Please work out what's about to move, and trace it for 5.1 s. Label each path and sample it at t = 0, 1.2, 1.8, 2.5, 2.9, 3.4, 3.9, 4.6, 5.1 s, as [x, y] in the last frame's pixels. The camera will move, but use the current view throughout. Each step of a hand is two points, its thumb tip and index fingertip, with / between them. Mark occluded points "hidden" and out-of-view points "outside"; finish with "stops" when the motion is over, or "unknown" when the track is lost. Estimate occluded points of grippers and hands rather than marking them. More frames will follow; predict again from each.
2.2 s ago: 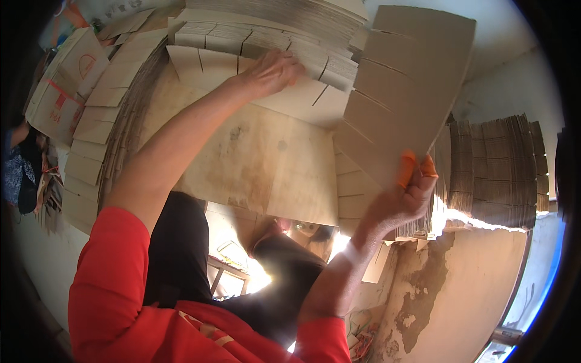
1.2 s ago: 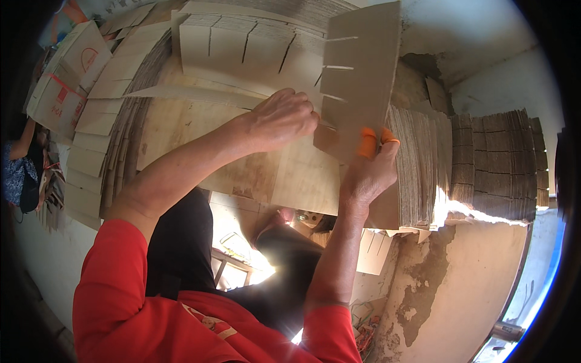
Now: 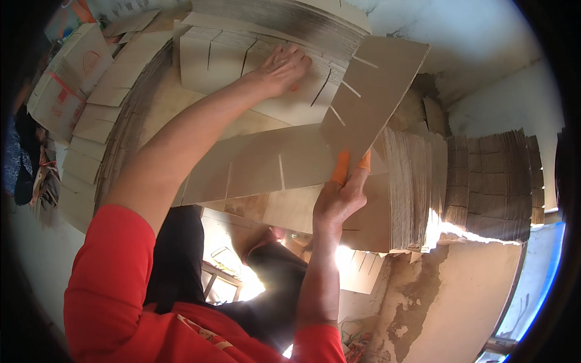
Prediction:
short slotted cardboard sheet: [370, 102] [355, 111] [356, 113] [350, 110] [342, 115] [330, 121] [346, 118] [340, 113] [341, 116]
long slotted cardboard strip: [268, 162] [258, 178] [256, 170] [254, 189] [253, 191] [250, 188] [257, 194] [254, 198] [254, 200]
long slotted cardboard strip: [263, 80] [243, 102] [260, 141] [253, 152] [252, 158] [250, 160] [259, 161] [253, 164] [255, 166]
long slotted cardboard strip: hidden [259, 68] [259, 68] [250, 81] [247, 83] [241, 104] [270, 120] [265, 123] [267, 125]
long slotted cardboard strip: hidden hidden hidden hidden hidden [254, 62] [257, 68] [252, 73] [256, 74]
left hand: [294, 78]/[302, 64] [302, 130]/[309, 129] [308, 86]/[309, 59] [295, 76]/[298, 75] [300, 91]/[302, 91] [304, 113]/[302, 104] [298, 76]/[305, 65] [295, 73]/[296, 72] [299, 74]/[309, 70]
right hand: [343, 159]/[366, 146] [340, 164]/[367, 141] [333, 164]/[349, 151] [336, 164]/[357, 144] [331, 166]/[347, 148] [325, 168]/[343, 149] [333, 174]/[350, 155] [332, 180]/[351, 155] [334, 178]/[352, 157]

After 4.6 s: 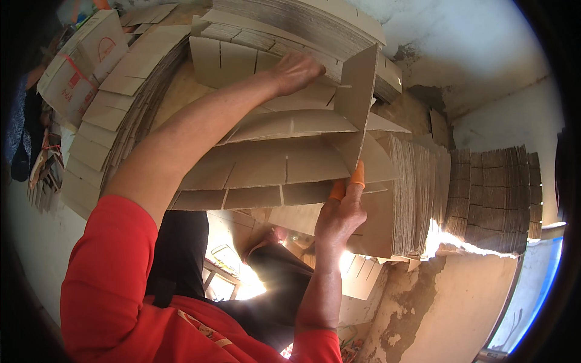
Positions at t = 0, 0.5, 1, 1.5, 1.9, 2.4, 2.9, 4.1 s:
short slotted cardboard sheet: [352, 120] [353, 122] [352, 122] [351, 124] [327, 148] [321, 164] [319, 165] hidden
long slotted cardboard strip: [263, 197] [264, 199] [263, 207] [263, 219] [246, 199] [246, 192] [248, 184] [203, 176]
long slotted cardboard strip: [268, 163] [268, 165] [267, 173] [266, 186] [250, 171] [252, 172] [251, 162] [207, 135]
long slotted cardboard strip: [281, 124] [283, 126] [279, 130] [273, 142] [252, 150] [264, 143] [254, 129] [209, 109]
long slotted cardboard strip: [268, 74] [270, 75] [261, 78] [254, 84] [256, 92] [268, 105] [259, 95] [213, 85]
short slotted cardboard sheet: hidden hidden hidden hidden [374, 201] [374, 201] [376, 193] [325, 145]
left hand: [310, 77]/[310, 76] [313, 78]/[322, 75] [307, 79]/[311, 78] [296, 80]/[303, 79] [301, 103]/[303, 99] [246, 135]/[255, 116] [226, 109]/[235, 94] [241, 180]/[243, 173]
right hand: [340, 184]/[361, 161] [343, 183]/[361, 163] [344, 187]/[364, 164] [350, 194]/[371, 166] [329, 198]/[341, 170] [328, 182]/[343, 169] [389, 216]/[401, 213] [362, 187]/[391, 145]

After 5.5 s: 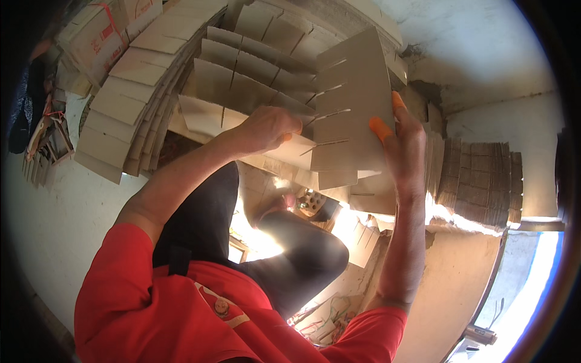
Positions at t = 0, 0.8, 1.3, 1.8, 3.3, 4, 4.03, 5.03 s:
short slotted cardboard sheet: [338, 179] [338, 176] [348, 137] [353, 135] [331, 181] [347, 127] [348, 128] [351, 140]
long slotted cardboard strip: [250, 129] [250, 126] [258, 137] [276, 142] [257, 138] [262, 135] [262, 135] [286, 143]
long slotted cardboard strip: [254, 93] [254, 93] [237, 93] [291, 121] [252, 95] [260, 95] [260, 95] [291, 116]
long slotted cardboard strip: [260, 70] [260, 70] [258, 73] [295, 97] [255, 71] [260, 71] [260, 72] [295, 92]
long slotted cardboard strip: [265, 54] [265, 52] [268, 58] [297, 74] [255, 52] [258, 50] [259, 50] [296, 71]
short slotted cardboard sheet: [352, 104] [328, 107] [327, 106] [319, 128] [303, 169] [314, 80] [315, 81] [317, 128]
short slotted cardboard sheet: hidden hidden [387, 162] [387, 162] [309, 85] [286, 90] [286, 91] [278, 115]
left hand: [289, 137]/[295, 132] [290, 134]/[296, 129] [299, 121]/[297, 113] [276, 106]/[284, 88] [251, 128]/[254, 122] [251, 123]/[255, 121] [250, 123]/[255, 120] [229, 119]/[238, 94]
right hand: [378, 122]/[389, 94] [338, 132]/[350, 96] [330, 146]/[343, 114] [378, 159]/[394, 149] [338, 116]/[361, 88] [302, 120]/[311, 96] [301, 120]/[310, 95] [391, 188]/[406, 183]

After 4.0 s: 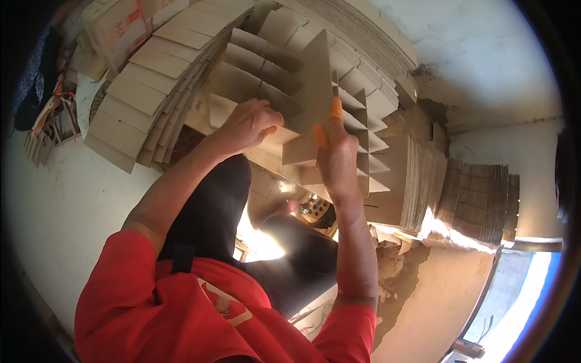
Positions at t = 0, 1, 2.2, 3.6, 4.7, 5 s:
short slotted cardboard sheet: [361, 141] [364, 152] [343, 190] [361, 138] hidden hidden
long slotted cardboard strip: [280, 141] [302, 150] [266, 139] [284, 144] hidden hidden
long slotted cardboard strip: [281, 102] [310, 125] [266, 101] [253, 83] hidden hidden
long slotted cardboard strip: [283, 79] [315, 102] [268, 75] [254, 62] hidden hidden
long slotted cardboard strip: [284, 58] [318, 82] [269, 53] [252, 43] hidden hidden
short slotted cardboard sheet: [335, 93] [332, 138] [321, 175] [334, 118] hidden hidden
short slotted cardboard sheet: [313, 102] [300, 123] [284, 161] [287, 156] hidden hidden
short slotted cardboard sheet: [389, 181] [389, 184] [316, 78] [264, 79] hidden hidden
left hand: [269, 127]/[275, 126] [249, 122]/[262, 99] [244, 114]/[248, 107] [250, 113]/[256, 106] [268, 86]/[285, 84] [233, 50]/[244, 37]
right hand: [321, 130]/[330, 107] [394, 201]/[409, 196] [344, 118]/[368, 90] [281, 98]/[280, 88] [307, 140]/[316, 120] [388, 165]/[403, 148]

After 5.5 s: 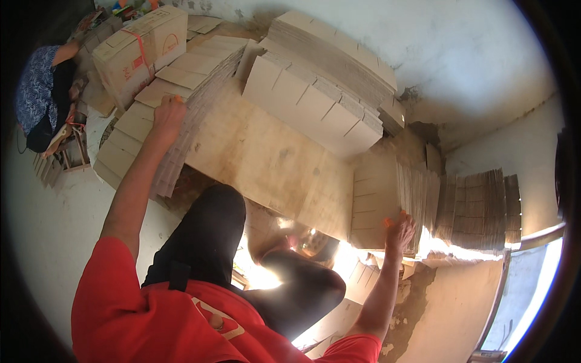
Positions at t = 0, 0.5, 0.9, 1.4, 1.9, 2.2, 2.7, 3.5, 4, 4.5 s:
short slotted cardboard sheet: [375, 200] [421, 151] [413, 147] [402, 146] [384, 146] [381, 150] [390, 140] [390, 141] [385, 141] [374, 147]
long slotted cardboard strip: [307, 107] [307, 107] [309, 111] [299, 120] [297, 141] [288, 157] [316, 171] [318, 171] [315, 177] [305, 179]
long slotted cardboard strip: hidden hidden hidden [330, 108] [330, 108] [330, 108] [315, 108] [318, 119] [321, 120] [322, 146]
left hand: [171, 115]/[173, 110] [283, 117]/[285, 104] [334, 112]/[341, 105] [331, 140]/[335, 141] [341, 173]/[343, 171] [340, 185]/[341, 172] [336, 112]/[343, 107] [349, 142]/[353, 142] [345, 146]/[348, 144] [345, 168]/[345, 159]
right hand: [388, 219]/[404, 211] [413, 191]/[427, 186] [400, 184]/[422, 178] [392, 179]/[414, 169] [374, 178]/[384, 170] [369, 181]/[376, 179] [369, 186]/[383, 173] [374, 179]/[389, 169] [371, 179]/[390, 166] [358, 181]/[371, 171]

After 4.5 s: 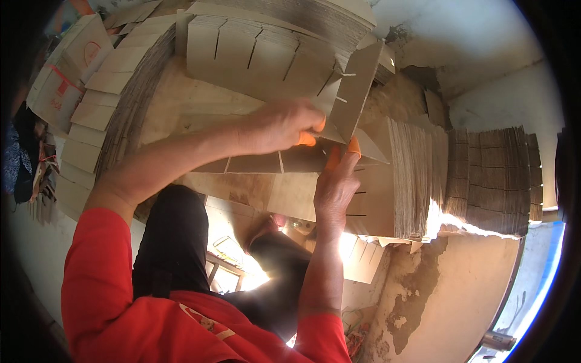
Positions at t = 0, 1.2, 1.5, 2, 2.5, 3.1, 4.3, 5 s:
short slotted cardboard sheet: [352, 104] [358, 100] [358, 101] [353, 103] [348, 115] [354, 106] [337, 118] [324, 139]
long slotted cardboard strip: [263, 162] [264, 175] [263, 178] [259, 182] [260, 174] [264, 179] [253, 192] [245, 193]
long slotted cardboard strip: [245, 125] [267, 140] [265, 143] [259, 149] [265, 147] [270, 154] [253, 171] [242, 181]
long slotted cardboard strip: [265, 68] [262, 70] [258, 73] [254, 76] [264, 94] [282, 123] [269, 140] [260, 154]
long slotted cardboard strip: hidden hidden hidden [263, 47] [263, 47] [264, 65] [257, 80] [242, 93]
left hand: [310, 141]/[307, 129] [294, 64]/[303, 63] [298, 74]/[306, 74] [299, 84]/[305, 84] [323, 100]/[317, 76] [298, 60]/[310, 56] [295, 78]/[302, 76] [308, 92]/[287, 98]
right hand: [335, 154]/[353, 138] [340, 158]/[355, 143] [341, 160]/[355, 144] [337, 163]/[352, 145] [334, 163]/[351, 148] [338, 163]/[356, 145] [333, 177]/[346, 158] [330, 189]/[348, 157]

